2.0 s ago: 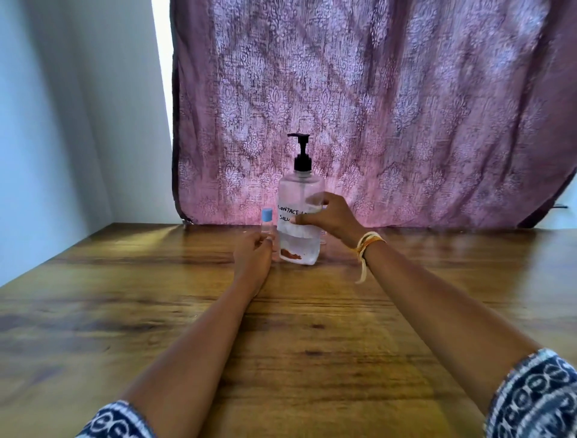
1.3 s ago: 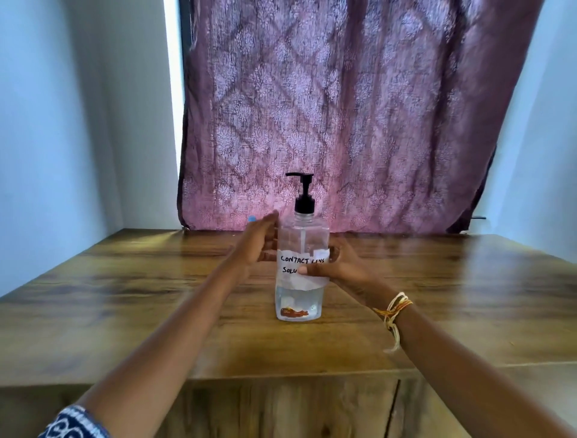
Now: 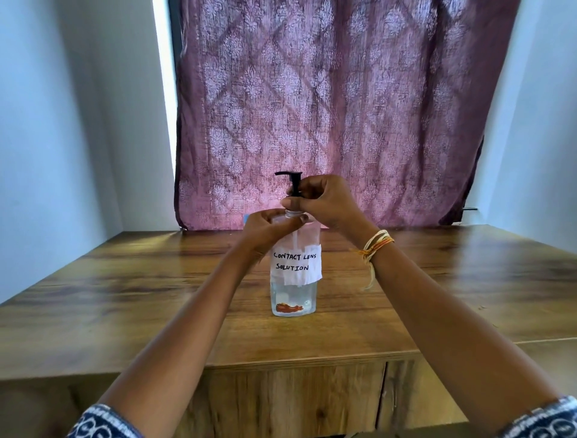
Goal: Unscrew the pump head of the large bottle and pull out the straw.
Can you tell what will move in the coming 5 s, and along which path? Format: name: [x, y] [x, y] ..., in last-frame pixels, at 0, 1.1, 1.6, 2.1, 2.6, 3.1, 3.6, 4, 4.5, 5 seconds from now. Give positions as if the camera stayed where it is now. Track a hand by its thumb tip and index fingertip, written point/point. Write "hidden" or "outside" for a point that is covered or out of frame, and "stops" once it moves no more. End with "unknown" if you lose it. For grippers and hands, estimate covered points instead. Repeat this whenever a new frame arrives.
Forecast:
right hand: [284, 205]/[288, 196] [290, 208]/[292, 186] [295, 207]/[297, 187] [295, 208]/[296, 184] [294, 211]/[296, 185] [295, 209]/[296, 183] [295, 207]/[299, 181] [294, 206]/[301, 183] [296, 205]/[298, 184] [291, 202]/[296, 185]

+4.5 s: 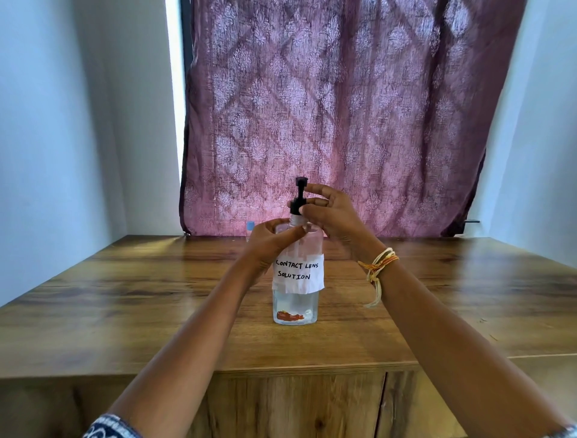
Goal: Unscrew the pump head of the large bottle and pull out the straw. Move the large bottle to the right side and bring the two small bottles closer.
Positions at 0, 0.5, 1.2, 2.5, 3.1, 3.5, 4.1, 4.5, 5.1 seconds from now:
large clear labeled bottle: [297, 274] [297, 274] [297, 272] [290, 260] stops
black pump head with straw: [298, 202] [297, 203] [303, 174] [350, 106] [378, 142] [376, 199] [416, 251] [456, 271] [448, 283]
left hand: [312, 231]/[306, 232] [311, 232]/[307, 233] [312, 232]/[304, 231] [303, 219]/[293, 220] [320, 175]/[317, 169] [338, 183]/[349, 189] [380, 222]/[385, 229] [431, 287]/[420, 272] [431, 298]/[433, 293]
right hand: [299, 213]/[302, 193] [295, 211]/[299, 194] [299, 180]/[300, 169] [344, 99]/[347, 98] [372, 139]/[376, 142] [390, 206]/[372, 222] [431, 261]/[426, 261] [466, 280]/[461, 278] [465, 288]/[461, 297]

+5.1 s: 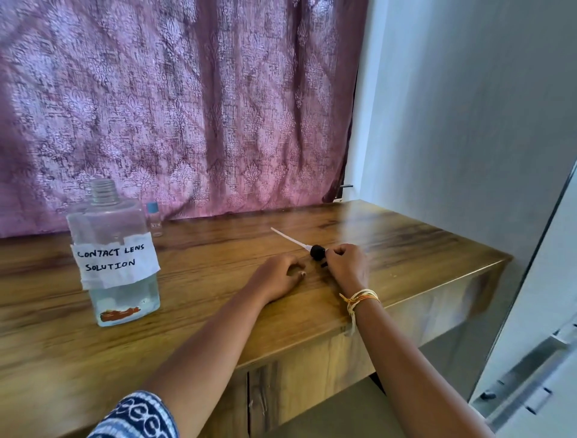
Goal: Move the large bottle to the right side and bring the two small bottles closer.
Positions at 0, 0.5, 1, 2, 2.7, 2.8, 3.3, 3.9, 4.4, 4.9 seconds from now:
large clear labeled bottle: [115, 260] [115, 260] [115, 260] [240, 233] stops
small clear bottle with blue cap: [85, 225] [85, 225] [85, 225] [85, 225] [85, 225] [85, 225] [85, 225] [116, 218] [113, 224] [118, 264]
small clear bottle: [155, 223] [155, 223] [155, 223] [155, 223] [155, 223] [155, 223] [155, 223] [157, 220] [151, 229] [154, 274]
small blue cap: [152, 208] [152, 208] [152, 208] [152, 208] [152, 208] [152, 208] [152, 208] [155, 207] [150, 215] [152, 248]
left hand: [303, 270]/[305, 264] [240, 285]/[249, 286] [108, 310]/[110, 329] [222, 273]/[222, 255] [144, 310]/[149, 304] [129, 306]/[134, 301] [103, 265]/[92, 248] [111, 228]/[100, 222] [115, 241]/[110, 238] [117, 282]/[128, 271]
right hand: [332, 254]/[329, 263] [289, 259]/[280, 259] [148, 291]/[154, 255] [233, 276]/[239, 245] [207, 291]/[213, 283] [175, 292]/[182, 277] [133, 252]/[143, 249] [146, 227]/[157, 222] [136, 239]/[155, 228] [146, 280]/[158, 270]

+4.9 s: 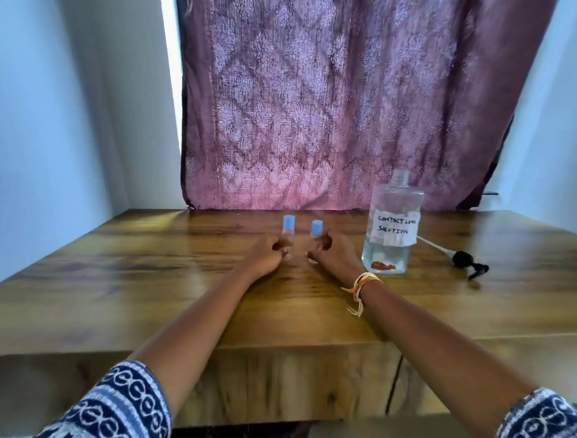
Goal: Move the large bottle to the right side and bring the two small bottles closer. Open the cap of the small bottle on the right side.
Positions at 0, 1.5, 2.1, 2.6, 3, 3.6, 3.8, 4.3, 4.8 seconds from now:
small clear bottle: [315, 249] [316, 253] [315, 251] [320, 255] [320, 258] stops
small blue cap: [316, 228] [316, 233] [315, 232] [321, 233] stops
left hand: [284, 251]/[290, 244] [285, 258]/[268, 230] [333, 246]/[313, 230] [321, 258]/[321, 248] [327, 257]/[326, 253] [332, 263]/[327, 256] stops
right hand: [307, 253]/[318, 246] [303, 268]/[317, 248] [330, 242]/[334, 227] [313, 239]/[325, 229] [313, 242]/[322, 232] [315, 241]/[321, 223] [322, 241]/[328, 221] [322, 241]/[327, 219] [317, 241]/[322, 224]

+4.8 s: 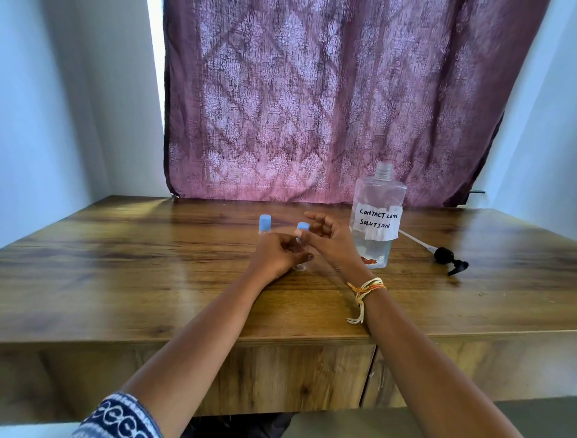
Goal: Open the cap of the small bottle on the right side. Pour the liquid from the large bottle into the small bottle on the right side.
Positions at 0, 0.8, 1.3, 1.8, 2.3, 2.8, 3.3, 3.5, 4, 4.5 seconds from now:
large clear labeled bottle: [377, 219] [377, 219] [377, 219] [377, 219] [377, 219] [377, 223] [369, 222] [366, 221] [356, 226] [358, 225]
small blue cap: [303, 229] [311, 221] [310, 242] [307, 245] hidden hidden hidden hidden hidden hidden
left hand: [312, 257]/[306, 251] [310, 258]/[304, 248] [304, 259]/[298, 249] [305, 256]/[296, 251] [316, 255]/[313, 252] [313, 248]/[312, 244] [315, 249]/[312, 246] [315, 247]/[310, 241] [314, 245]/[314, 238] [318, 244]/[316, 239]
right hand: [298, 233]/[304, 217] [308, 224]/[314, 220] [311, 249]/[306, 236] [321, 262]/[322, 243] [371, 229]/[384, 224] [361, 199]/[370, 195] [346, 210]/[368, 179] [341, 219]/[357, 185] [332, 235]/[337, 206] [329, 234]/[329, 210]

